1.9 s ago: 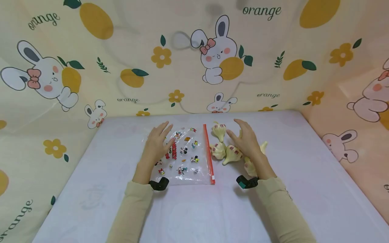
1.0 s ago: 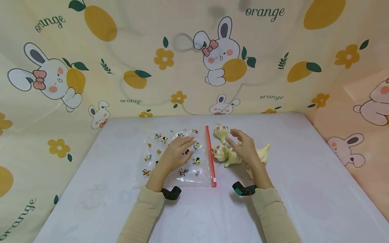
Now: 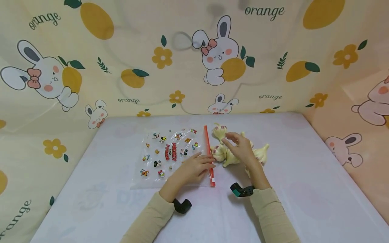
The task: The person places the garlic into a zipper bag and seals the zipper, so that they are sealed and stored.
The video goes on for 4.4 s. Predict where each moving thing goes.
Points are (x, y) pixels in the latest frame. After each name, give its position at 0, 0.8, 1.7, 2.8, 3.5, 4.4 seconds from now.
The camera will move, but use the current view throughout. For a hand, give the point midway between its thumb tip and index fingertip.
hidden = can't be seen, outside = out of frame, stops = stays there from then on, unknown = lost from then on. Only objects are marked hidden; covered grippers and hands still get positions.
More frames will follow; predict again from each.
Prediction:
clear cartoon-printed bag with red zipper: (175, 156) (172, 156) (169, 151) stops
left hand: (215, 168) (213, 169) (204, 158) (207, 159) (208, 151) (198, 144)
right hand: (227, 137) (223, 138) (215, 142) (210, 150) stops

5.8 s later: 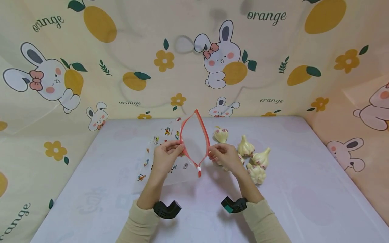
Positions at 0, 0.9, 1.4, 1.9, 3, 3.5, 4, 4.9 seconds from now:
garlic bulb with purple marks: hidden (220, 156) (219, 156) (220, 156) (220, 141) (220, 137) (216, 138) (205, 142)
right hand: (214, 149) (223, 150) (222, 153) (222, 154) (223, 141) (223, 138) (219, 138) (209, 143)

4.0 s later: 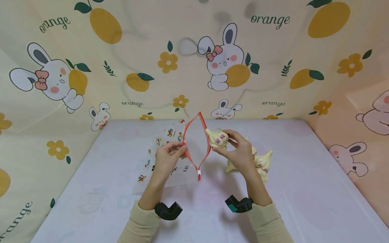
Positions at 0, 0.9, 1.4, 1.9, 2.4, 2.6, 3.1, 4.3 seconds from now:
garlic bulb with purple marks: (218, 140) (207, 144) (191, 152) hidden hidden hidden hidden hidden
right hand: (221, 140) (211, 145) (212, 145) (216, 142) (221, 139) (222, 137) (226, 134) (229, 131)

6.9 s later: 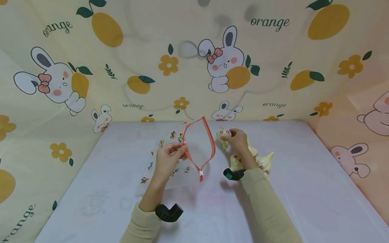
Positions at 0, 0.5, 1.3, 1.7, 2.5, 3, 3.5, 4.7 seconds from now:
garlic bulb with purple marks: (224, 136) (223, 132) (224, 132) (224, 133) (224, 134) (222, 137) (217, 139) (208, 145)
right hand: (229, 133) (229, 131) (230, 131) (230, 131) (230, 133) (227, 135) (222, 138) (214, 143)

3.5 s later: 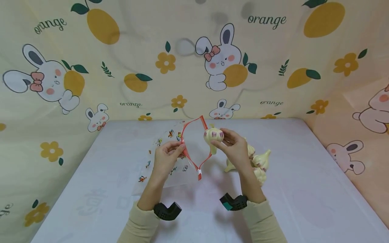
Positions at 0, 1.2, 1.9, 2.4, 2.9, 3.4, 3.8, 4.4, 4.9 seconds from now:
garlic bulb with purple marks: (214, 136) (206, 142) hidden hidden hidden hidden hidden hidden hidden
right hand: (220, 135) (211, 141) (210, 143) (216, 143) (219, 146) (223, 149) (230, 149) (239, 154) (237, 156)

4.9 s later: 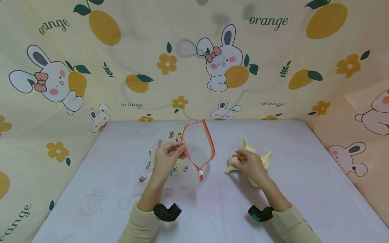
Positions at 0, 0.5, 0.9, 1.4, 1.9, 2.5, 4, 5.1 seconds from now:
garlic bulb with purple marks: (236, 161) (229, 164) (230, 167) (231, 164) (230, 163) (229, 163) (224, 151) (212, 142)
right hand: (238, 158) (232, 160) (236, 161) (234, 162) (234, 160) (232, 160) (229, 146) (217, 141)

